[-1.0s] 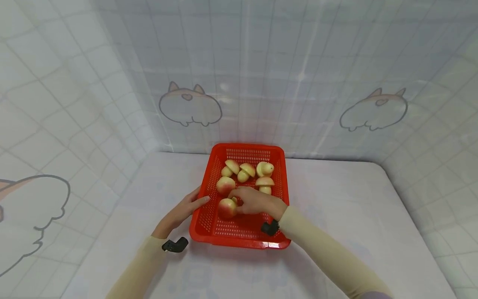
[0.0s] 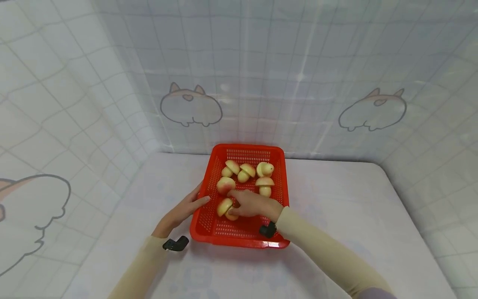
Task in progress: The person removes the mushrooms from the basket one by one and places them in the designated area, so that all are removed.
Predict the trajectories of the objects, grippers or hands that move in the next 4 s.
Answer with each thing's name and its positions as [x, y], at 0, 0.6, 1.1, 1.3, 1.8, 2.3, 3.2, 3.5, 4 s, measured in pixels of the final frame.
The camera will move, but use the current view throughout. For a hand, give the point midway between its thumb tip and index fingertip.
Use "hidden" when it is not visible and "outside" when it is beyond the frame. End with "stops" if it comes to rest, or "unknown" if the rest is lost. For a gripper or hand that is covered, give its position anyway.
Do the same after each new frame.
yellow toy mushroom with reddish cap: [227, 208] [227, 209] [226, 209] [226, 209] [227, 211] [227, 210] [229, 210] [232, 209] [238, 203]
right hand: [221, 209] [216, 209] [216, 209] [216, 209] [217, 211] [217, 210] [218, 210] [221, 206] [229, 200]

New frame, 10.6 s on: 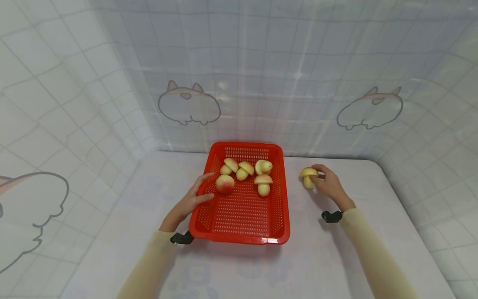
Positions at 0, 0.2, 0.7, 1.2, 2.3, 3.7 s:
right hand: [307, 173] [307, 173] [309, 171] [304, 167] [283, 158] [253, 158]

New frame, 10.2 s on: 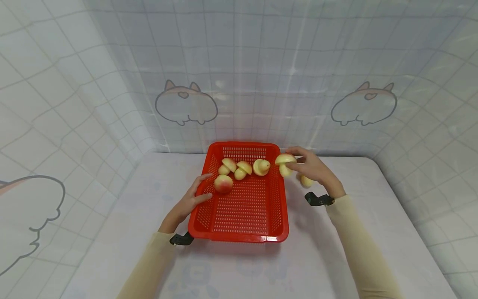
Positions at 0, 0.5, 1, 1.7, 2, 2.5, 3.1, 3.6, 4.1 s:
yellow toy mushroom with reddish cap: [285, 164] [302, 165] [316, 166] [324, 169] [326, 170] [327, 175] stops
right hand: [280, 159] [297, 160] [310, 161] [320, 163] [322, 164] [322, 169] stops

